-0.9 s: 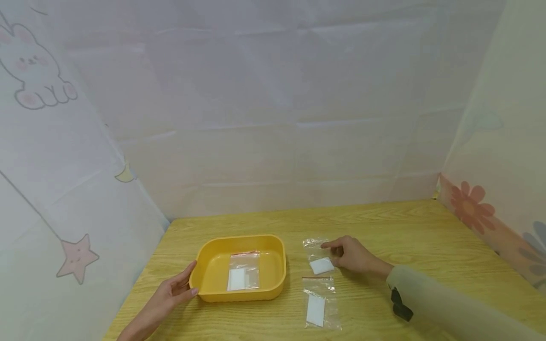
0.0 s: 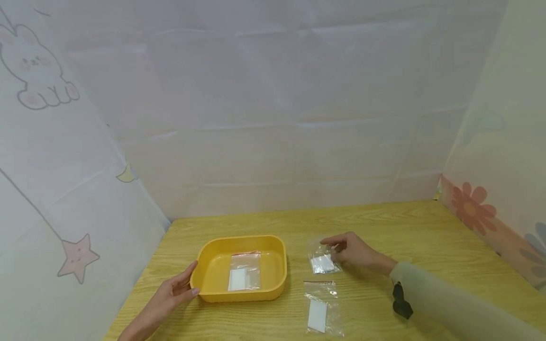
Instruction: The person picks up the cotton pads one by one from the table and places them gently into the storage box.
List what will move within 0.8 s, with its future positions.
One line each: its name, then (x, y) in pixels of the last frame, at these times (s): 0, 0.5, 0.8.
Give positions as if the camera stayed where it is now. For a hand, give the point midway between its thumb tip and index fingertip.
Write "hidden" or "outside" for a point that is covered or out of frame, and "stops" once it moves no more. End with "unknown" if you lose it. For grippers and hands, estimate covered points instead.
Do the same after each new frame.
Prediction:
cotton pad in clear zip bag: (322, 259) (323, 251) (311, 238)
right hand: (332, 253) (330, 247) (319, 234)

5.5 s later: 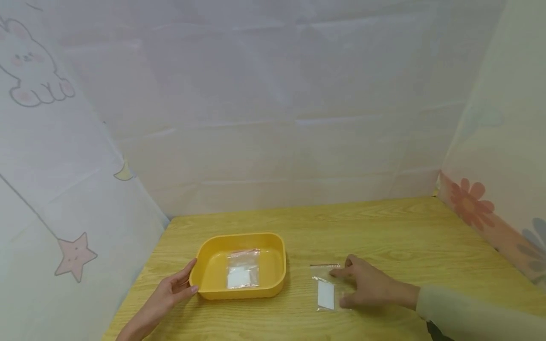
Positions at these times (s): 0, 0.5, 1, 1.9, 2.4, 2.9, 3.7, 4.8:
cotton pad in clear zip bag: (328, 288) (328, 285) (327, 284) (327, 283) (327, 277) (307, 253) (260, 247) (240, 263)
right hand: (341, 291) (340, 288) (342, 290) (340, 284) (336, 275) (316, 248) (265, 243) (243, 260)

